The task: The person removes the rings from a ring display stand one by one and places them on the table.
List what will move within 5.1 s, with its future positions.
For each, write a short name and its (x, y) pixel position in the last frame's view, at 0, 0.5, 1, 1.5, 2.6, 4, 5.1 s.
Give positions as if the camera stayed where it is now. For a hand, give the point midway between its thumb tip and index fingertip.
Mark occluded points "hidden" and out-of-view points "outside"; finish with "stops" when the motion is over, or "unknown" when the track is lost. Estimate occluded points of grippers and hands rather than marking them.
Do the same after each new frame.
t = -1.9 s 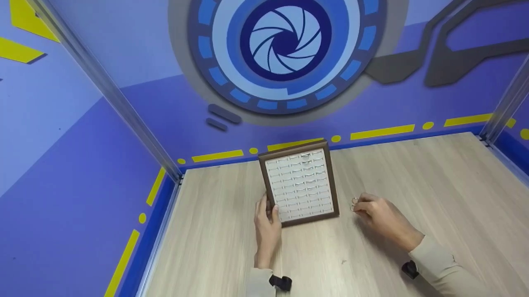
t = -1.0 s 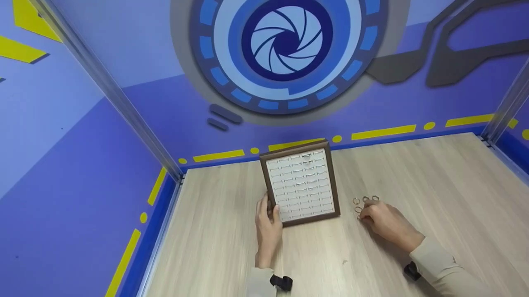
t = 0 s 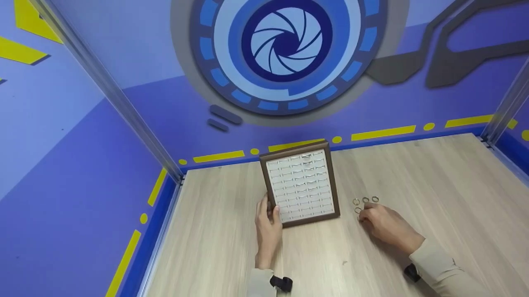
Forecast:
thin silver ring: (307, 162) (307, 162) (307, 162) (307, 162) (308, 163) (310, 166) (326, 174)
right hand: (365, 222) (357, 217) (338, 198) (323, 185) (309, 167) (313, 170) (331, 179)

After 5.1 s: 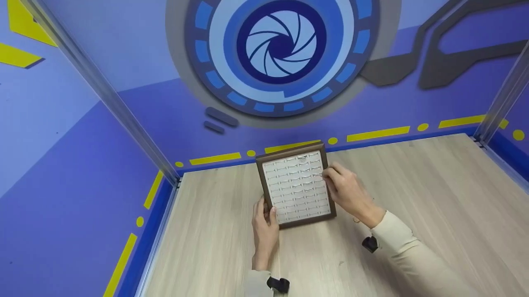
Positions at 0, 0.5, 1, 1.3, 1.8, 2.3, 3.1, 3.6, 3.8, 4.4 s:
thin silver ring: (322, 175) (335, 180) (344, 185) (350, 189) (356, 196) (361, 202) (364, 211) (364, 216) stops
right hand: (327, 180) (338, 185) (348, 191) (354, 195) (361, 203) (366, 209) (369, 217) (368, 220) stops

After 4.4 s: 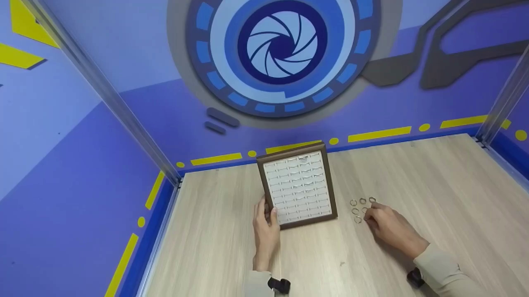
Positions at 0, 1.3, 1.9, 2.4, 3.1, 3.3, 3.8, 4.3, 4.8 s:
right hand: (370, 222) (365, 209) (345, 191) (325, 178) (310, 165) stops

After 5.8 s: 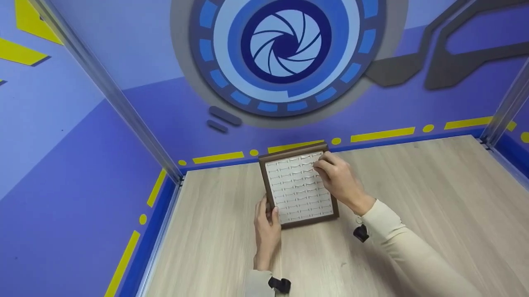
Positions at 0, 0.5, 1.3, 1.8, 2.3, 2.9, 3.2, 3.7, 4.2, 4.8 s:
shiny wide silver ring: (314, 165) (323, 169) (341, 179) (355, 189) (365, 198) (374, 205) (376, 209) stops
right hand: (316, 170) (326, 174) (344, 186) (358, 196) (368, 206) (378, 213) (382, 216) (382, 221) stops

